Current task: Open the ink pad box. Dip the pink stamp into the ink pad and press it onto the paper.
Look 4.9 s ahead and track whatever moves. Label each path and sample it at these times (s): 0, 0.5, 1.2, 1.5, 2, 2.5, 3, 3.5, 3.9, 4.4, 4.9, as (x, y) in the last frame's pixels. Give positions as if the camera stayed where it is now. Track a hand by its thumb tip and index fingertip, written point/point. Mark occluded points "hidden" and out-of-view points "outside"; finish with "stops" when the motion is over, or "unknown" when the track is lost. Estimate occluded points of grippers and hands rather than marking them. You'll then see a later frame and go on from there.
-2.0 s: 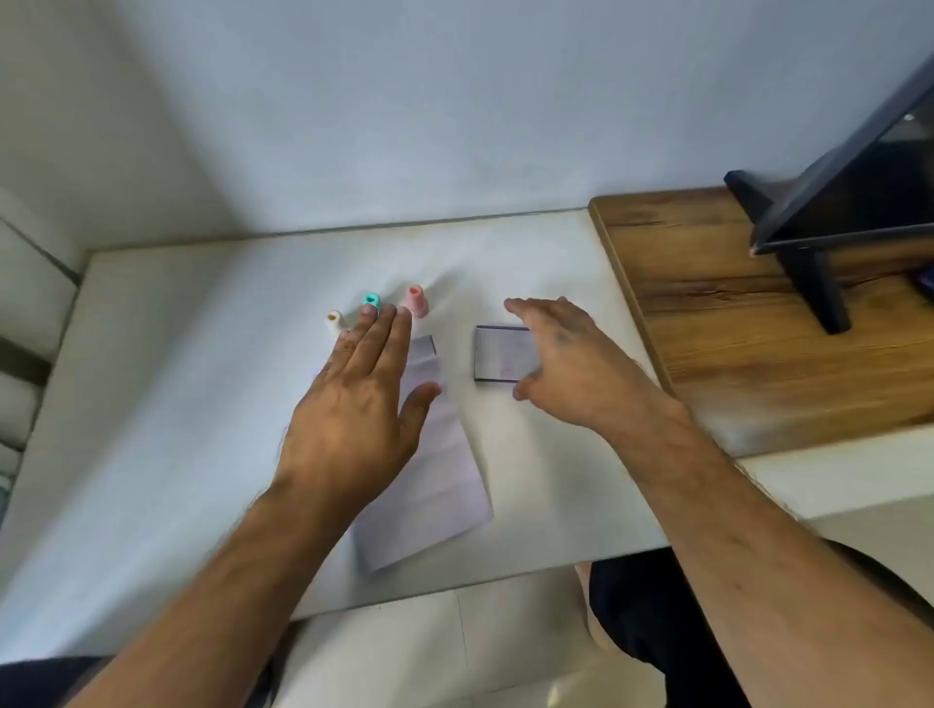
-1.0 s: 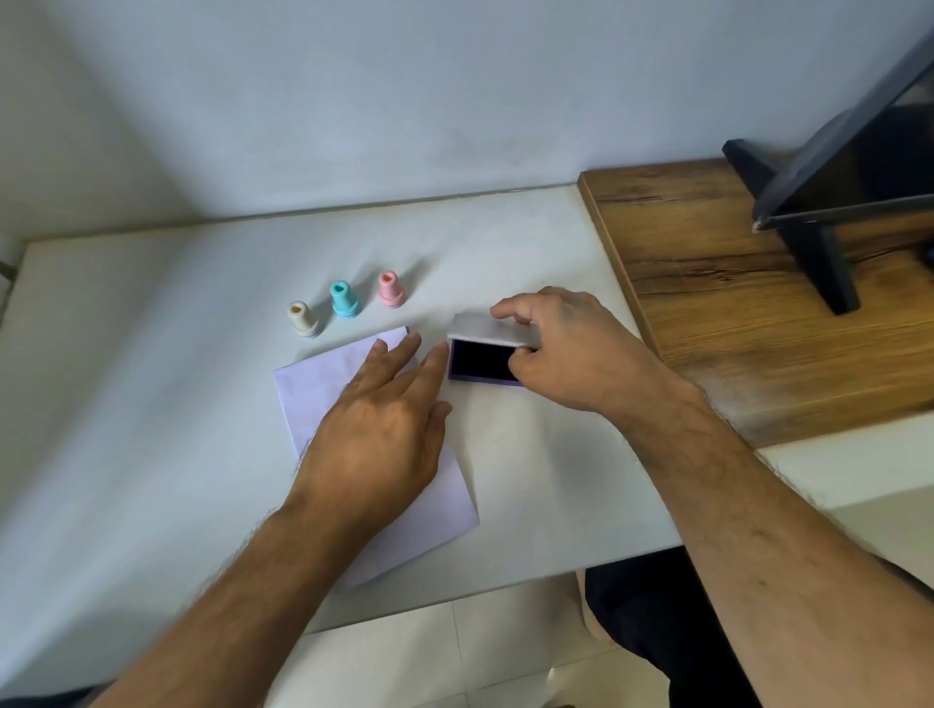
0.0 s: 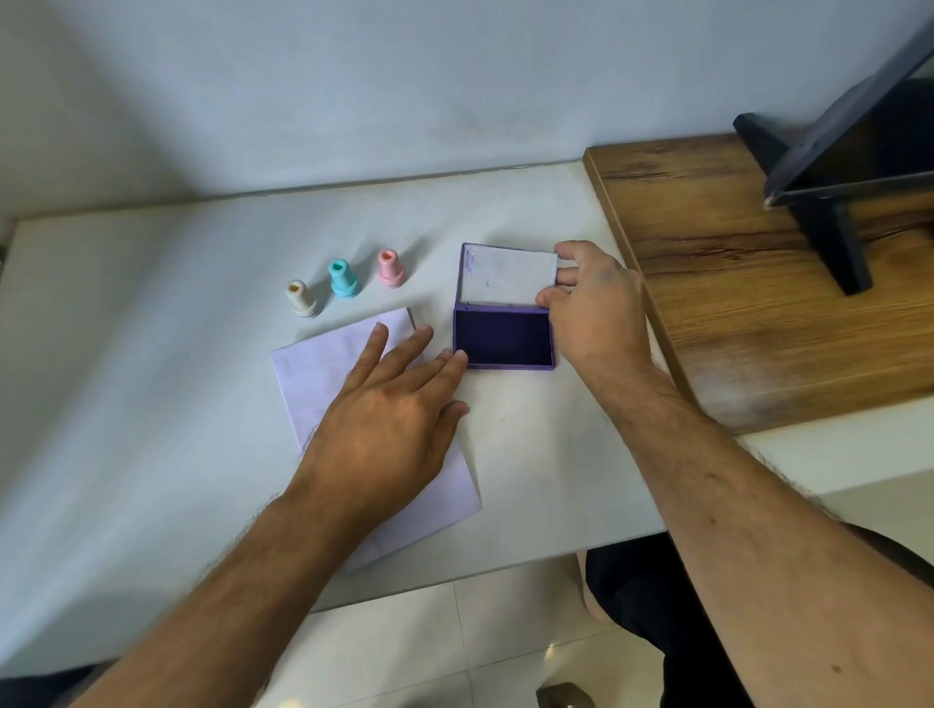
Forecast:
purple ink pad box with hinged lid: (506, 309) (506, 307) (500, 310) (480, 304) stops
pink stamp: (390, 267) (390, 267) (390, 267) (390, 267) (395, 277) (334, 260) (326, 274) (322, 280) stops
pink stamp cap: hidden hidden hidden hidden hidden (324, 268) (301, 273) (299, 281) (224, 300) (232, 373) (244, 375)
left hand: (458, 400)/(457, 357) (465, 405)/(464, 370) (465, 398)/(465, 345) (415, 366)/(411, 306) (318, 319)/(304, 265) (335, 308)/(293, 229) (320, 290)/(302, 250) (321, 300)/(297, 261) (258, 311)/(239, 275) (240, 367)/(246, 356) (223, 362)/(235, 318)
right hand: (550, 284)/(565, 234) (553, 270)/(565, 230) (551, 271)/(551, 237) (499, 260)/(493, 228) (413, 275)/(386, 241) (344, 244)/(345, 232) (327, 237)/(326, 288) (330, 256)/(320, 289) (333, 266)/(326, 280) (330, 271)/(325, 287) (337, 293)/(319, 271)

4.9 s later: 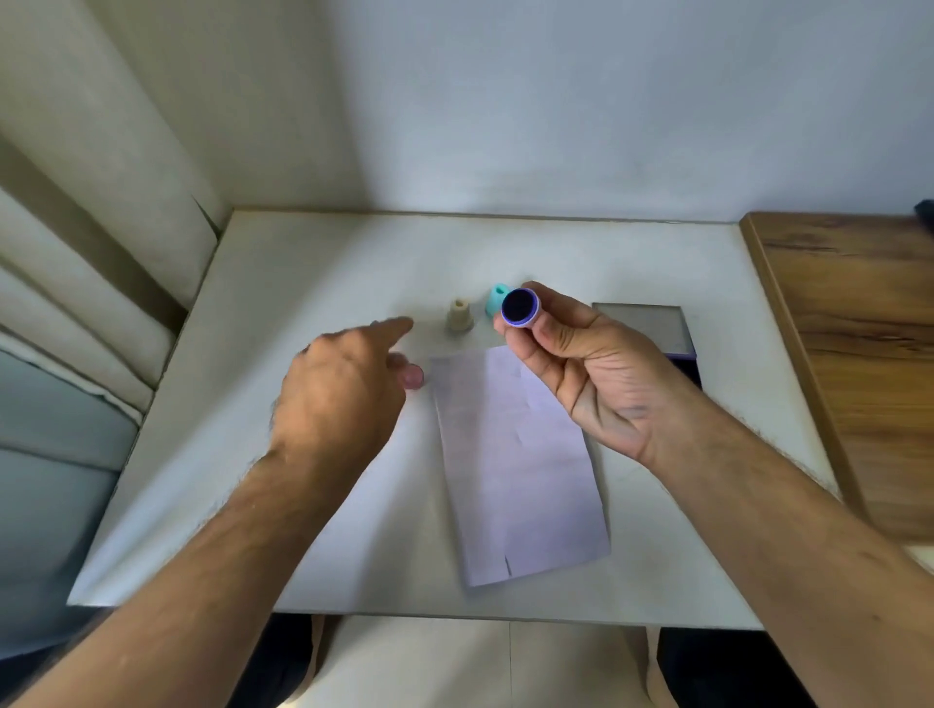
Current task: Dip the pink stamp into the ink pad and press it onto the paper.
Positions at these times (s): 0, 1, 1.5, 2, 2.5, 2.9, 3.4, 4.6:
pink stamp: (521, 308) (644, 369) (632, 378) (632, 382) (632, 382) (629, 381) (630, 374) (474, 348)
left hand: (397, 360)/(412, 323) (545, 365)/(555, 324) (533, 367)/(541, 326) (531, 371)/(539, 330) (524, 375)/(530, 334) (517, 373)/(526, 334) (498, 374)/(501, 319) (449, 419)/(440, 391)
right hand: (535, 318)/(514, 295) (639, 357)/(652, 331) (631, 363)/(634, 355) (637, 377)/(631, 378) (619, 380)/(634, 378) (625, 380)/(635, 374) (619, 365)/(640, 352) (495, 336)/(476, 329)

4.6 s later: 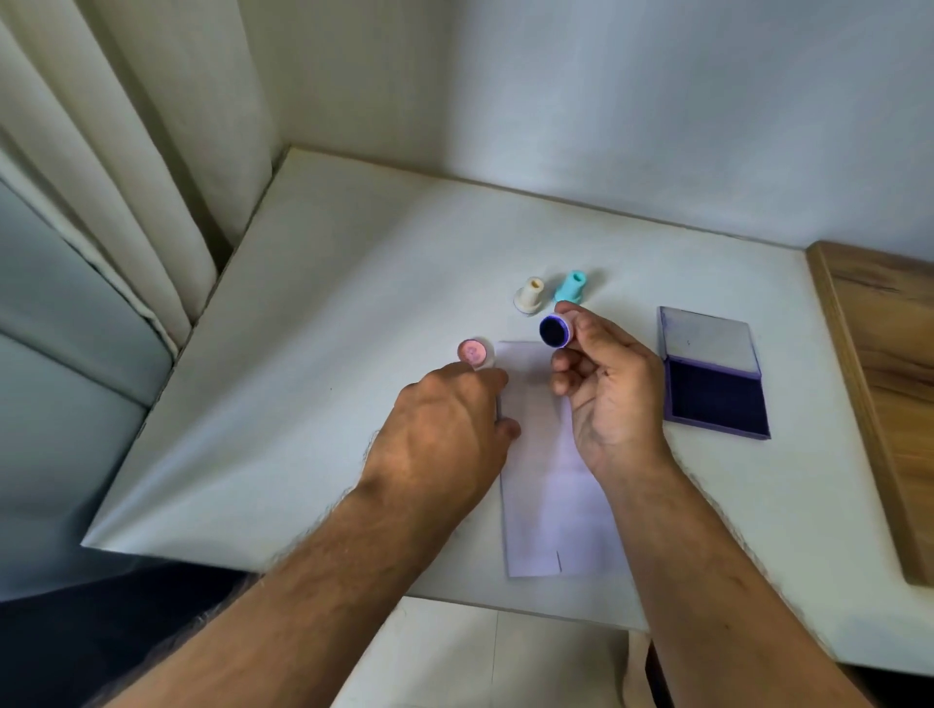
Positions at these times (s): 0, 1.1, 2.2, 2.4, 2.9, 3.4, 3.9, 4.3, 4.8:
pink stamp: (558, 331) (515, 345) (515, 345) (515, 346) (512, 346) (511, 346) (517, 344) (570, 320) (573, 349)
left hand: (517, 402)/(505, 371) (511, 392)/(508, 376) (510, 395)/(512, 390) (512, 396)/(512, 391) (514, 429)/(509, 388) (517, 457)/(508, 386) (513, 454)/(505, 396) (500, 427)/(485, 399) (466, 353)/(475, 323)
right hand: (574, 323)/(556, 312) (501, 348)/(514, 320) (501, 352)/(516, 332) (503, 352)/(516, 329) (501, 355)/(517, 328) (500, 356)/(516, 329) (501, 352)/(519, 324) (585, 307)/(590, 296) (584, 351)/(581, 345)

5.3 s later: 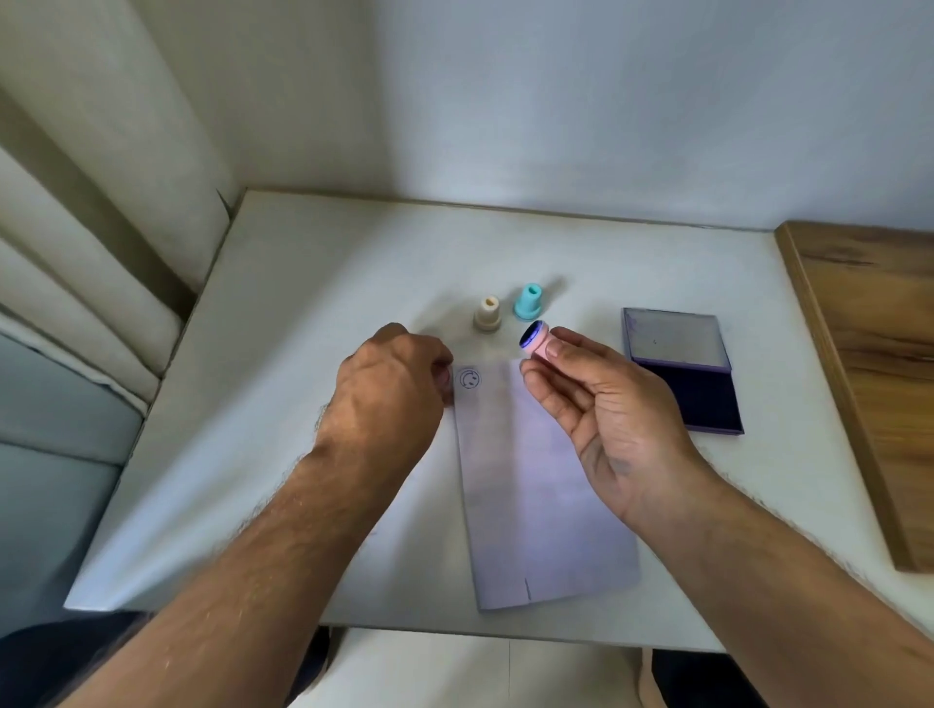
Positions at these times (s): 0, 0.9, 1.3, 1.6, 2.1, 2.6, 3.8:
pink stamp: (540, 342) (518, 345) (512, 346) (516, 343) (524, 336) (532, 344) (571, 316)
pink stamp cap: (444, 380) (478, 343) (497, 323) (498, 324) (501, 325) (509, 338) hidden
left hand: (438, 358)/(451, 354) (471, 308)/(471, 305) (487, 311)/(496, 322) (496, 318)/(496, 331) (498, 333)/(512, 311) (499, 346)/(510, 325) (513, 338)/(502, 297)
right hand: (549, 347)/(542, 340) (520, 370)/(517, 330) (515, 369)/(520, 338) (519, 363)/(523, 333) (532, 355)/(534, 319) (537, 351)/(546, 323) (574, 304)/(578, 283)

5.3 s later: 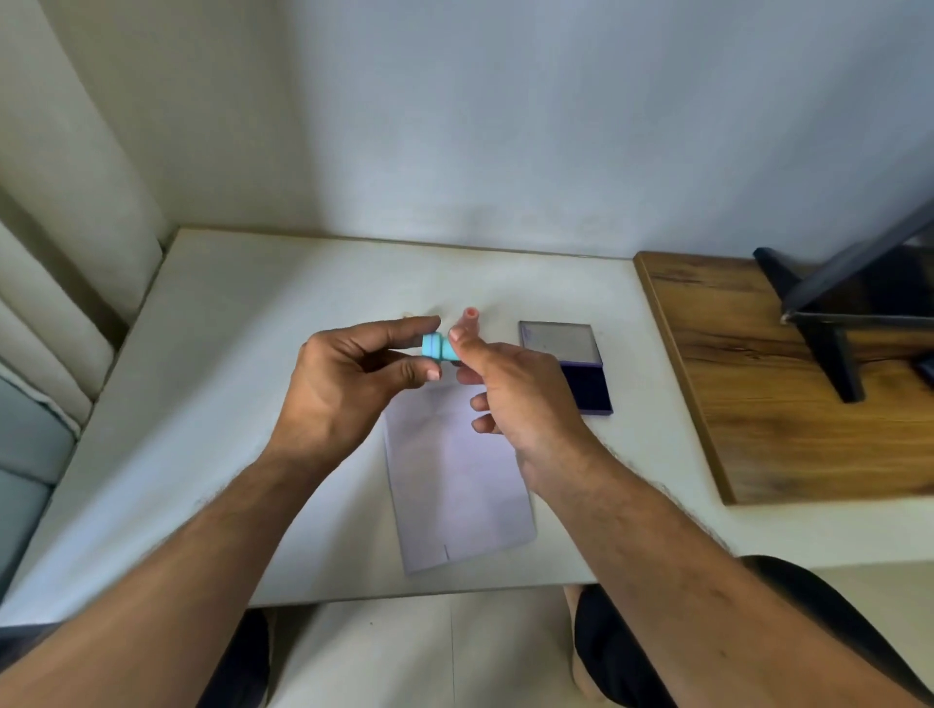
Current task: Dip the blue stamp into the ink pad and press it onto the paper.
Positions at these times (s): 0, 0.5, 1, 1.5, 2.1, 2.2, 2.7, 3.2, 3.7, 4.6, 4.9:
blue stamp: (445, 347) (445, 344) (453, 361) (444, 353) (443, 357) (443, 359) (446, 351) (503, 353) (570, 378) (562, 389) (565, 388)
blue stamp cap: (430, 346) (428, 341) (439, 357) (394, 316) (361, 344) (361, 347) (365, 361) hidden hidden hidden hidden
left hand: (436, 373)/(433, 323) (429, 364)/(429, 318) (446, 370)/(448, 329) (403, 330)/(399, 287) (370, 343)/(358, 322) (368, 348)/(360, 329) (360, 360)/(355, 339) (427, 334)/(431, 318) (454, 359)/(460, 345) (440, 359)/(448, 351) (439, 359)/(446, 351)
right hand: (456, 320)/(451, 350) (453, 333)/(437, 351) (454, 350)/(434, 371) (452, 352)/(435, 353) (453, 360)/(433, 354) (453, 363)/(432, 354) (448, 370)/(433, 343) (513, 346)/(501, 355) (565, 368)/(572, 348) (571, 381)/(575, 382) (564, 381)/(569, 381)

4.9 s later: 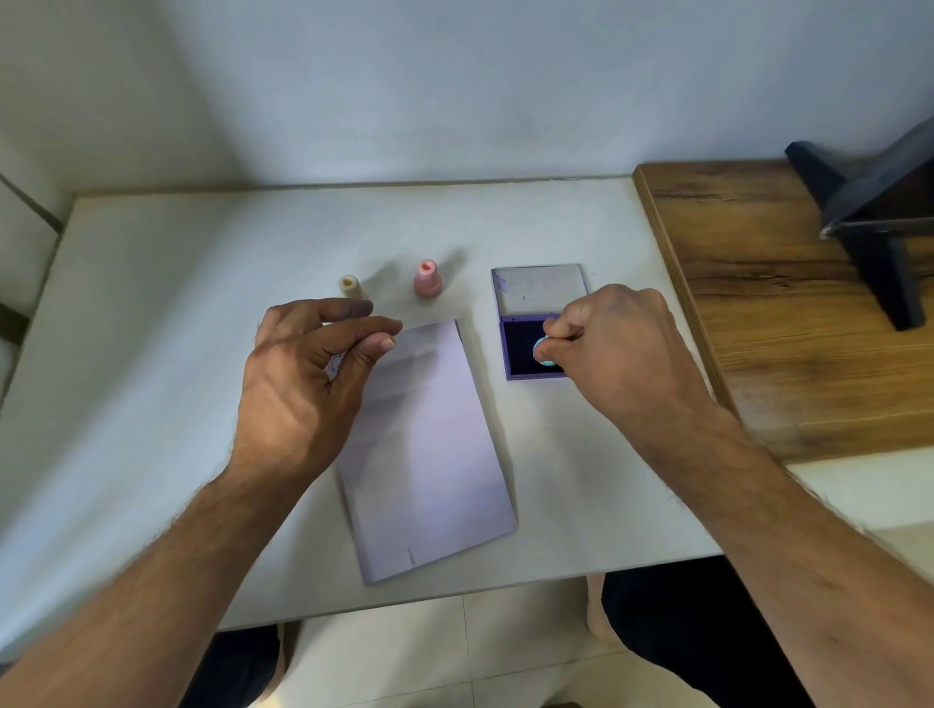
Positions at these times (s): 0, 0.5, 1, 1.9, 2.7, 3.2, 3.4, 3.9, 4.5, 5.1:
blue stamp: (546, 349) (544, 349) (546, 349) (404, 290) (360, 342) (360, 350) (362, 350) (357, 356) (359, 354) (417, 289)
left hand: (379, 332)/(390, 320) (379, 336)/(391, 324) (383, 340)/(394, 327) (315, 373)/(307, 361) (337, 396)/(317, 347) (343, 404)/(327, 355) (344, 408)/(327, 353) (343, 406)/(328, 362) (344, 406)/(331, 360) (305, 347)/(306, 345)
right hand: (544, 340)/(551, 339) (541, 339)/(550, 334) (543, 341)/(547, 330) (407, 287)/(398, 281) (349, 338)/(354, 325) (350, 355)/(357, 328) (355, 356)/(358, 324) (347, 349)/(356, 341) (357, 350)/(357, 328) (432, 280)/(426, 277)

